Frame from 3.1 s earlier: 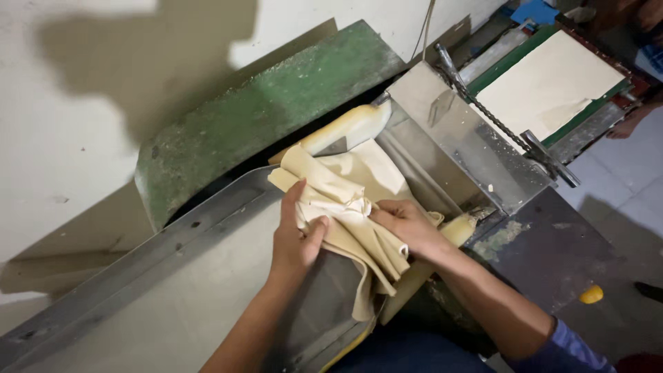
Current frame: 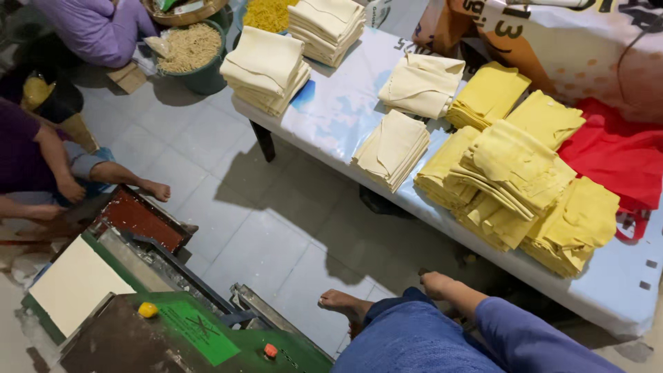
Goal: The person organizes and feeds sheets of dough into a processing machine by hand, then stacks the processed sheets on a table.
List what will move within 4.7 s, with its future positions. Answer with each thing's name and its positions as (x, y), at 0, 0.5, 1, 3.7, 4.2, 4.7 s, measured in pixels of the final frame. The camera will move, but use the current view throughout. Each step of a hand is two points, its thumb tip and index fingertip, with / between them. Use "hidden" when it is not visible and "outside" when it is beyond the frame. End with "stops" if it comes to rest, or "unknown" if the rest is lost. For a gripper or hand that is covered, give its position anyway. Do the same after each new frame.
stack of folded pale dough sheets: (266, 70) (266, 70) (266, 70) outside outside outside
right hand: (425, 291)/(421, 285) (428, 301)/(428, 301) (410, 202)/(407, 199) outside outside outside

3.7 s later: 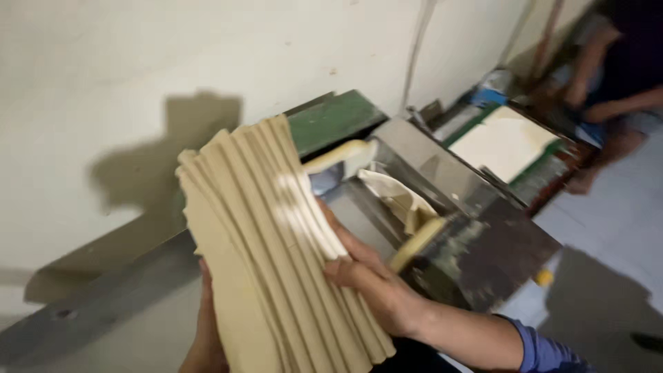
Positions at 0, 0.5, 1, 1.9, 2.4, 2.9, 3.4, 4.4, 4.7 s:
stack of folded pale dough sheets: (278, 254) (277, 287) (289, 284) (298, 283) (301, 285) (304, 282) (303, 286) (306, 289) (302, 292)
right hand: (332, 268)/(313, 206) (282, 266)/(274, 235) (285, 258)/(274, 218) (265, 233)/(263, 215) (274, 234)/(281, 246) (307, 226)/(309, 228) (303, 245)/(308, 240) (402, 173)/(410, 176) (397, 197)/(394, 199)

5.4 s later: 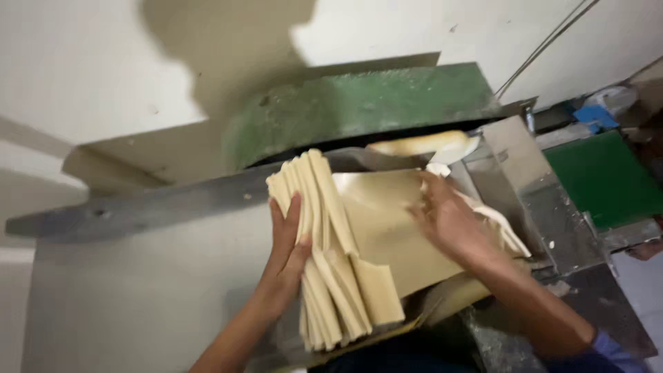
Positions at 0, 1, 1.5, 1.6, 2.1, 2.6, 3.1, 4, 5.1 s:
left hand: (308, 236)/(296, 193) (303, 249)/(318, 238) (294, 250)/(307, 236) (294, 246)/(310, 235) (298, 250)/(314, 211) (297, 251)/(315, 212) (299, 249)/(305, 205) (302, 249)/(328, 222) (289, 256)/(313, 241)
right hand: (410, 213)/(425, 180) (362, 232)/(359, 237) (457, 198)/(455, 201) (480, 194)/(483, 201) (453, 213)/(447, 196) (471, 208)/(465, 200) (450, 216)/(455, 208) (319, 266)/(345, 217) (404, 229)/(397, 226)

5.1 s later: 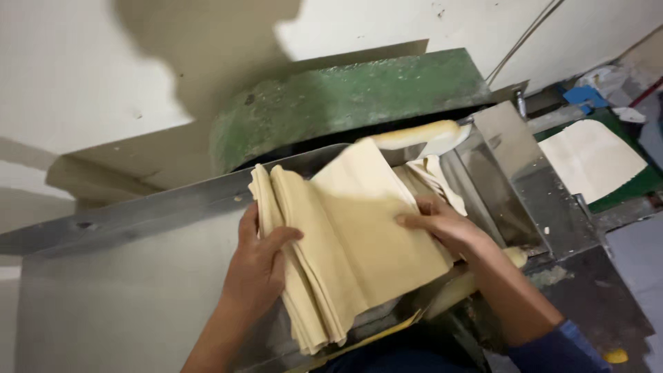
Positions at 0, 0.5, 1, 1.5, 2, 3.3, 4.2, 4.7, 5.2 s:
left hand: (277, 254)/(300, 238) (280, 249)/(302, 215) (283, 247)/(298, 210) (284, 240)/(300, 205) (286, 238)/(304, 204) (287, 242)/(304, 207) (303, 239)/(272, 188) (293, 246)/(290, 192) (289, 254)/(306, 207)
right hand: (393, 220)/(386, 217) (433, 194)/(439, 188) (480, 196)/(487, 189) (509, 185)/(500, 178) (451, 201)/(450, 197) (440, 204)/(449, 188) (309, 243)/(321, 223) (335, 232)/(333, 236) (350, 227)/(357, 228)

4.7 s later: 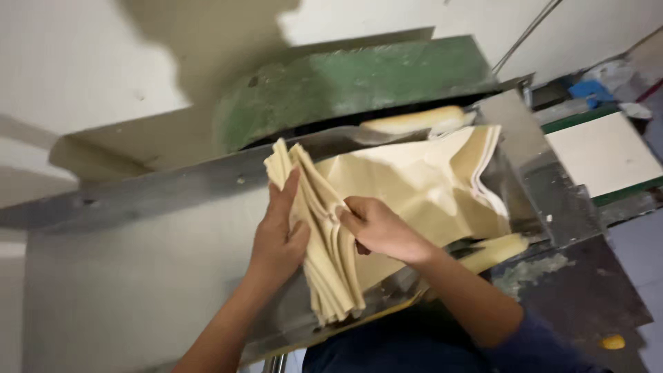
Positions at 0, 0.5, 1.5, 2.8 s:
stack of folded pale dough sheets: (319, 233) (324, 232) (300, 239) (313, 236)
left hand: (297, 228)/(296, 173) (293, 236)/(311, 189) (278, 231)/(285, 188) (297, 216)/(278, 200)
right hand: (340, 216)/(337, 220) (353, 213)/(361, 214) (389, 238)/(404, 196) (312, 226)/(328, 201)

